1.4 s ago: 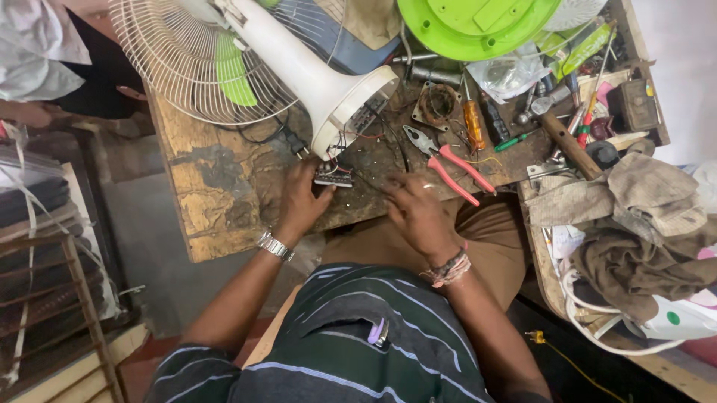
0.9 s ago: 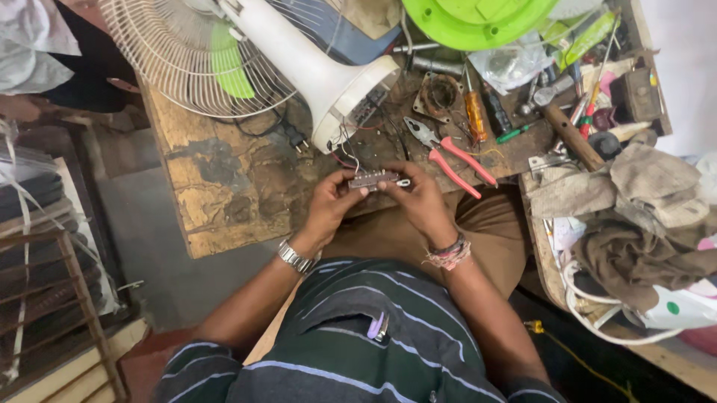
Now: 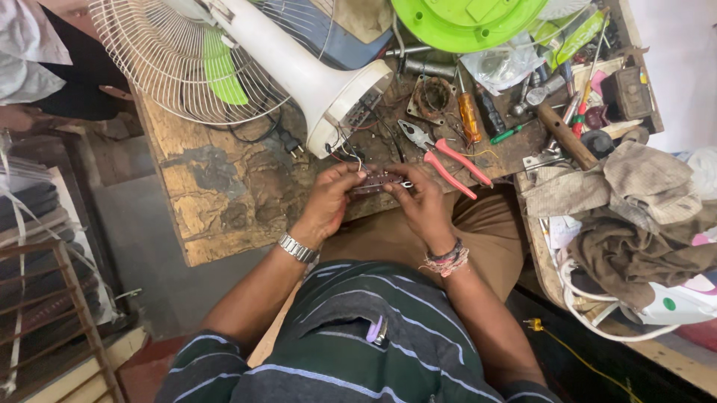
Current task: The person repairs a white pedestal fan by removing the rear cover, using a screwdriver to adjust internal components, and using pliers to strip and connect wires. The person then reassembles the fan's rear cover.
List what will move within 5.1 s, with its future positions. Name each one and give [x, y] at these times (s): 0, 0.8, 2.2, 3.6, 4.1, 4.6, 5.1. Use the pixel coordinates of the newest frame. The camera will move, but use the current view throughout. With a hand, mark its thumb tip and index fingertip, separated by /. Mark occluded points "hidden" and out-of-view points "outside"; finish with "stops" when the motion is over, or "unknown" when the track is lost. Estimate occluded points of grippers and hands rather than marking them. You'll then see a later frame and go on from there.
fan push-button switch block: [376, 181] [375, 185] [378, 182] [404, 159] [394, 157] [382, 166] [389, 183]
thin white fan wire: [354, 157] [345, 158] [351, 157] [368, 148] [362, 152] [357, 156] [352, 160]
left hand: [361, 175]/[369, 169] [357, 168]/[360, 173] [355, 168]/[357, 172] [359, 168]/[356, 159] [375, 166]/[374, 155] [369, 151]/[369, 145] [360, 176]/[365, 174]
right hand: [388, 186]/[390, 170] [385, 188]/[387, 173] [388, 187]/[391, 170] [401, 170]/[418, 142] [398, 168]/[405, 137] [386, 175]/[390, 146] [388, 193]/[395, 170]

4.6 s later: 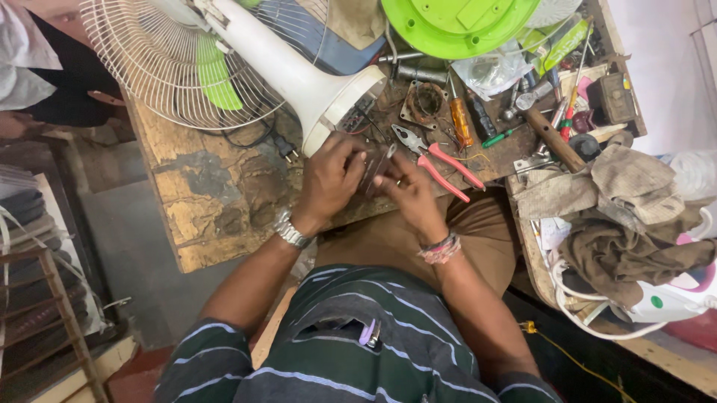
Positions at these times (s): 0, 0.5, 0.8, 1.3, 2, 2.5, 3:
fan push-button switch block: [375, 169] [382, 187] [386, 180] [385, 187] [264, 186] [244, 168] [244, 168]
thin white fan wire: [350, 160] [345, 164] [345, 163] [345, 163] [337, 172] stops
dark brown rag: [622, 255] [622, 255] [622, 255] [622, 255] [622, 255] [622, 255] [646, 247]
left hand: [362, 155]/[362, 149] [353, 180]/[358, 178] [356, 178]/[357, 180] [355, 174]/[355, 177] [290, 168]/[280, 153] [377, 218]/[380, 194] [425, 230]/[431, 203]
right hand: [379, 178]/[383, 149] [381, 197]/[388, 173] [385, 190]/[392, 165] [385, 192]/[390, 168] [271, 216]/[266, 181] [508, 228]/[527, 213] [618, 219]/[630, 209]

